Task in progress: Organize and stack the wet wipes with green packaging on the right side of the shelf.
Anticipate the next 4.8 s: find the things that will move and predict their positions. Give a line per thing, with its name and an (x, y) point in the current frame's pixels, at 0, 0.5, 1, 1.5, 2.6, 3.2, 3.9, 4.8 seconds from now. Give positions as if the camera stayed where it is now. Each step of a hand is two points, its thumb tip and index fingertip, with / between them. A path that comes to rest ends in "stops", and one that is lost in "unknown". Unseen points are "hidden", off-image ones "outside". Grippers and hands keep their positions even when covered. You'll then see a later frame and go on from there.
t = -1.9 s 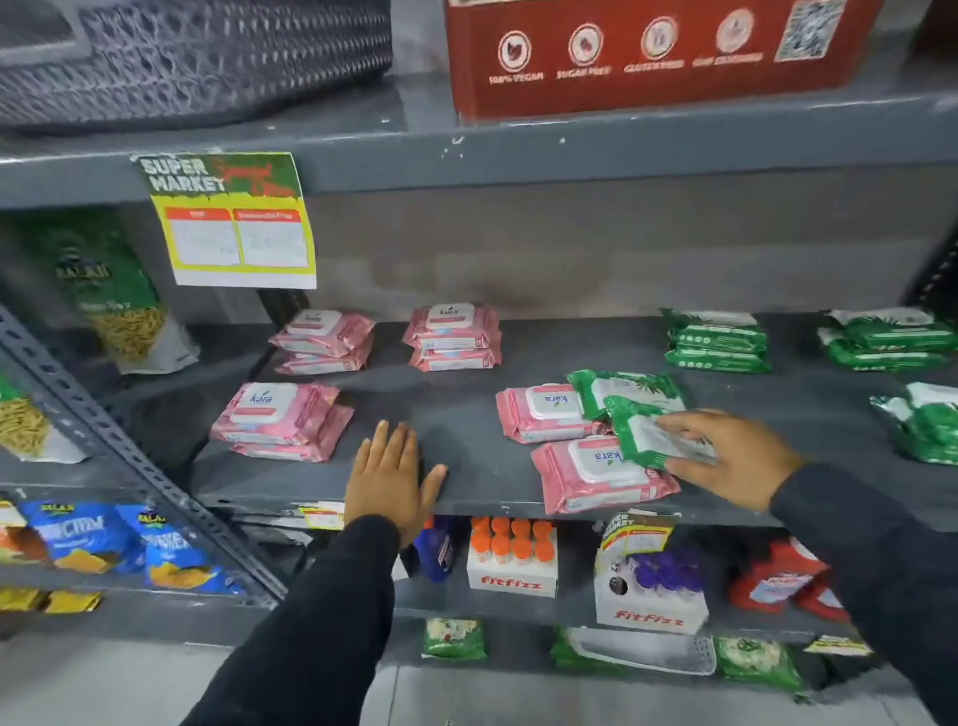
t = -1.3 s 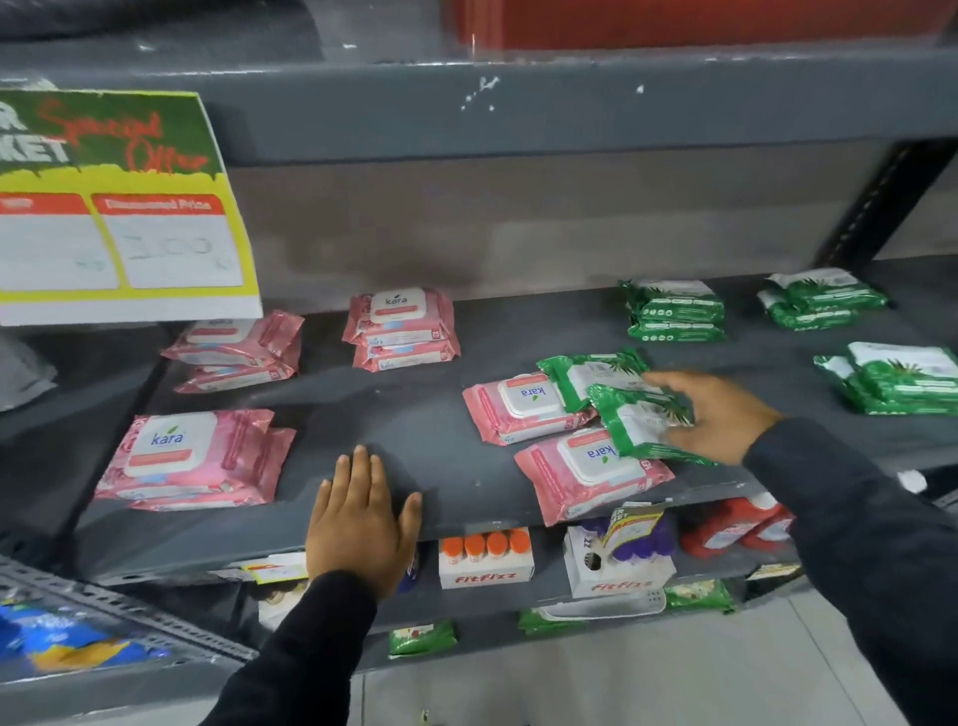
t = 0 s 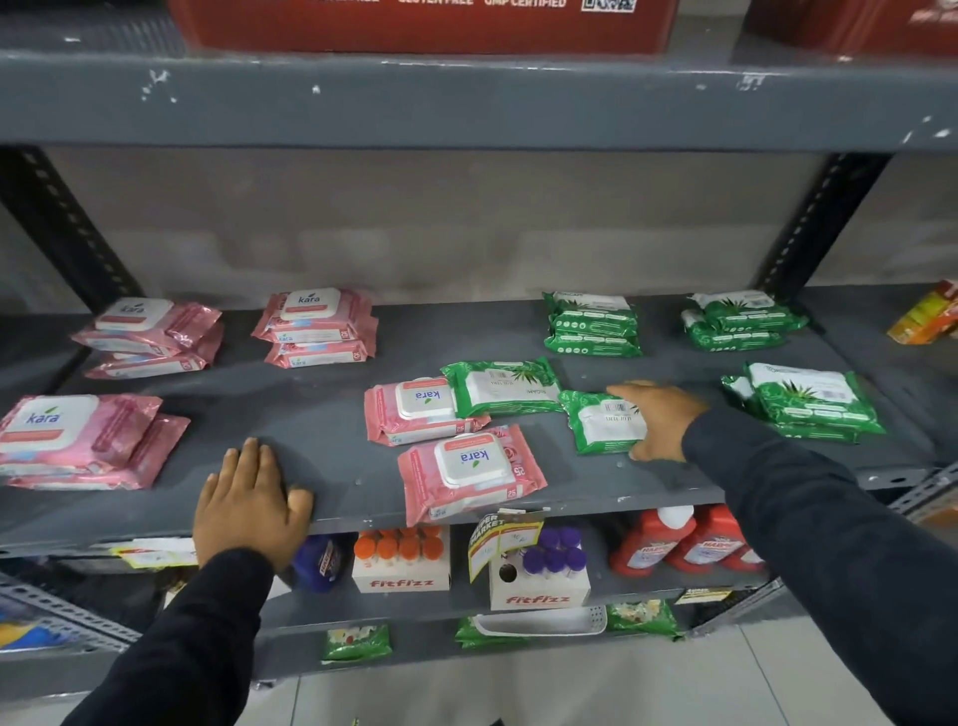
green wet wipes pack: (611, 422) (617, 422) (634, 426) (625, 420) (614, 420) (621, 438) stops
green wet wipes pack: (504, 386) (504, 386) (504, 386) (504, 386) (504, 386) (515, 387) (517, 388) (586, 360)
right hand: (632, 456)/(612, 380) (642, 453)/(635, 373) (610, 431)/(652, 372) (679, 414)/(624, 370) (620, 453)/(635, 383) (543, 408)/(504, 345) (546, 396)/(501, 364) (622, 392)/(587, 332)

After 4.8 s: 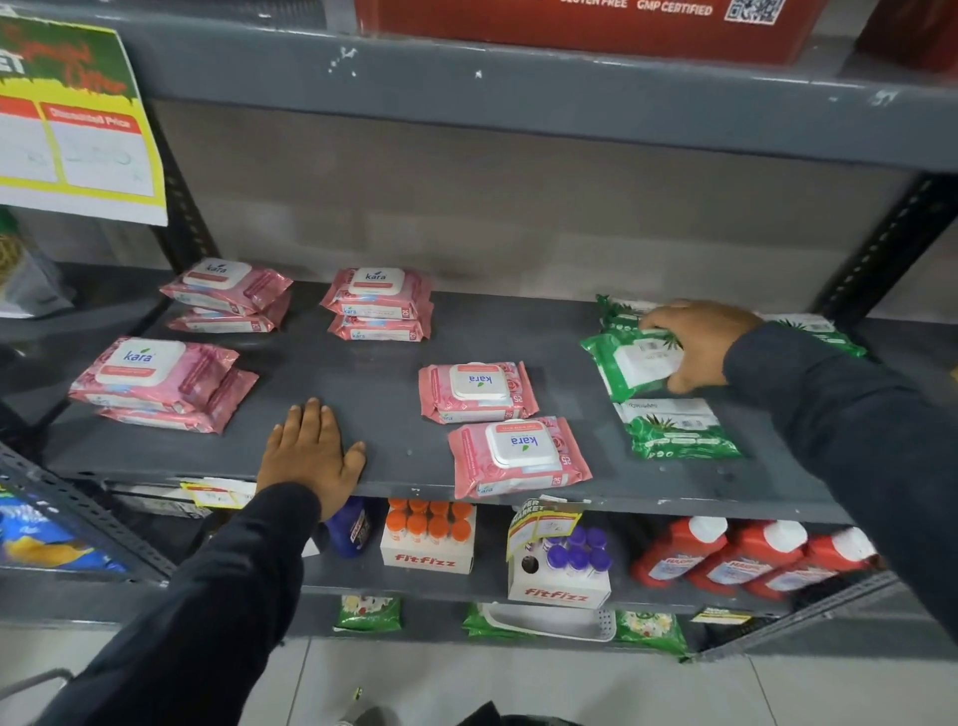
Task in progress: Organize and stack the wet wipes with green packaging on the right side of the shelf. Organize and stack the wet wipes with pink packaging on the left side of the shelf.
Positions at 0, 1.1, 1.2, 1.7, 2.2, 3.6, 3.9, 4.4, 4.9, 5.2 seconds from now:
green wet wipes pack: (641, 362) (663, 411) (662, 410) (677, 401) (666, 406) (676, 406) (671, 398) stops
pink Kara wet wipes pack: (476, 391) (476, 391) (476, 391) (476, 391) (476, 391) (476, 391) (476, 391) (475, 392) (430, 391) (366, 410)
left hand: (358, 441)/(324, 403) (357, 442)/(323, 406) (357, 442)/(323, 407) (358, 442)/(323, 406) (357, 442)/(323, 406) (358, 442)/(323, 406) (358, 442)/(324, 408) (350, 462)/(316, 417) (307, 485)/(264, 431) (309, 490)/(265, 432)
right hand: (677, 397)/(644, 335) (692, 441)/(664, 363) (690, 434)/(669, 361) (691, 369)/(672, 346) (697, 429)/(675, 394) (670, 421)/(663, 355) (602, 401)/(585, 338) (507, 411)/(489, 381) (448, 411)/(434, 383) (384, 429)/(374, 398)

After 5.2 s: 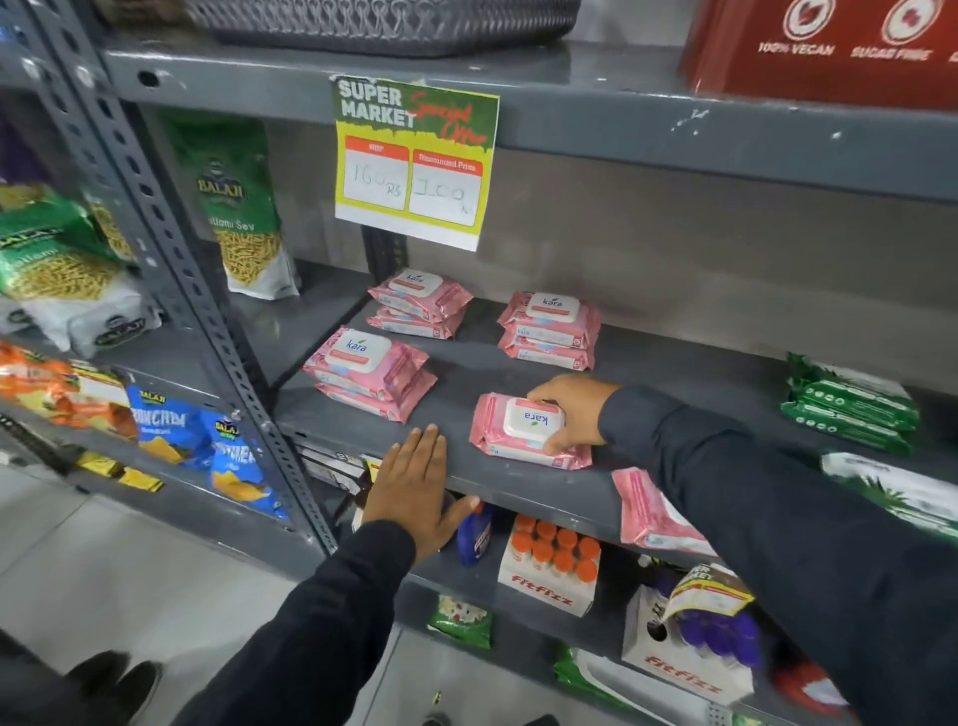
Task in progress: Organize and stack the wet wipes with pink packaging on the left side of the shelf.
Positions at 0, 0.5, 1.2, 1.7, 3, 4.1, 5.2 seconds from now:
pink Kara wet wipes pack: (666, 513) (666, 513) (666, 513) (666, 513) (681, 511) (533, 405) (537, 394)
left hand: (475, 495)/(440, 431) (475, 494)/(440, 435) (477, 497)/(440, 432) (479, 499)/(441, 432) (466, 504)/(435, 445) (457, 515)/(437, 441) (465, 508)/(441, 432)
right hand: (549, 452)/(541, 420) (543, 450)/(524, 378) (555, 417)/(516, 380) (541, 453)/(537, 404) (696, 562)/(663, 473) (525, 436)/(539, 374) (533, 424)/(541, 367)

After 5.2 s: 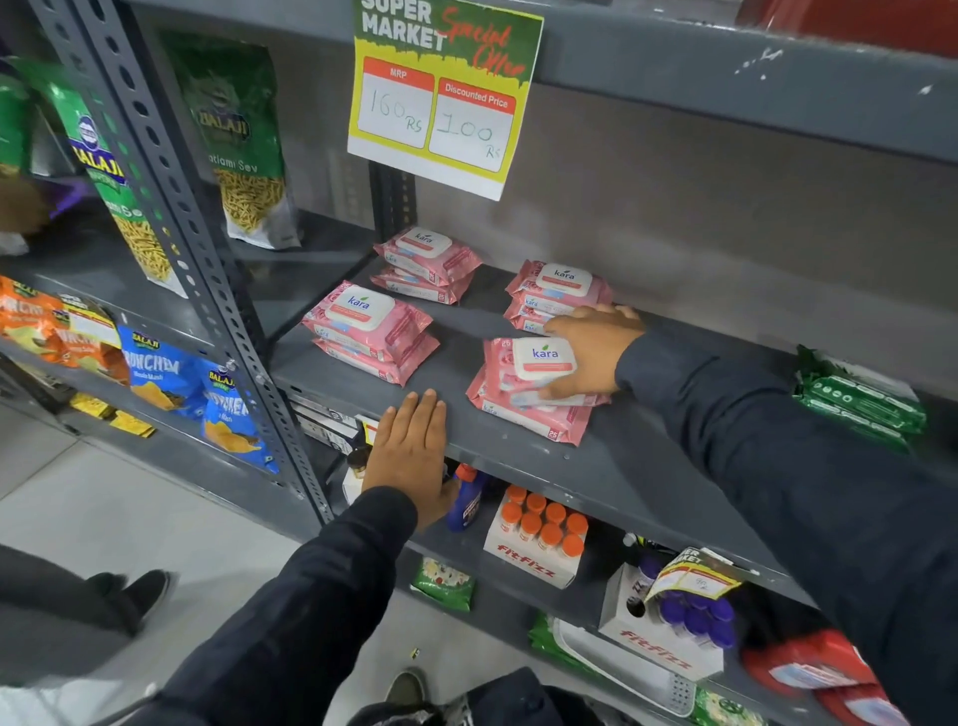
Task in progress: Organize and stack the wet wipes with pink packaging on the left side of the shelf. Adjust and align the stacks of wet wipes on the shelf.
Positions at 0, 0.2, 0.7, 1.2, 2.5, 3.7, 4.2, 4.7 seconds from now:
green wet wipes pack: (906, 486) (906, 486) (906, 486) (906, 486) (896, 499) (903, 508) stops
pink Kara wet wipes pack: (542, 367) (534, 368) (528, 366) (522, 368) (538, 372) stops
left hand: (460, 476)/(440, 397) (459, 475)/(441, 397) (457, 475)/(441, 398) (449, 481)/(437, 409) (734, 530)/(696, 451) (734, 517)/(683, 441) (759, 503)/(701, 432) (439, 308)/(404, 289)
right hand: (536, 396)/(548, 340) (523, 395)/(551, 350) (517, 396)/(551, 342) (504, 408)/(511, 331) (886, 476)/(884, 449) outside outside outside

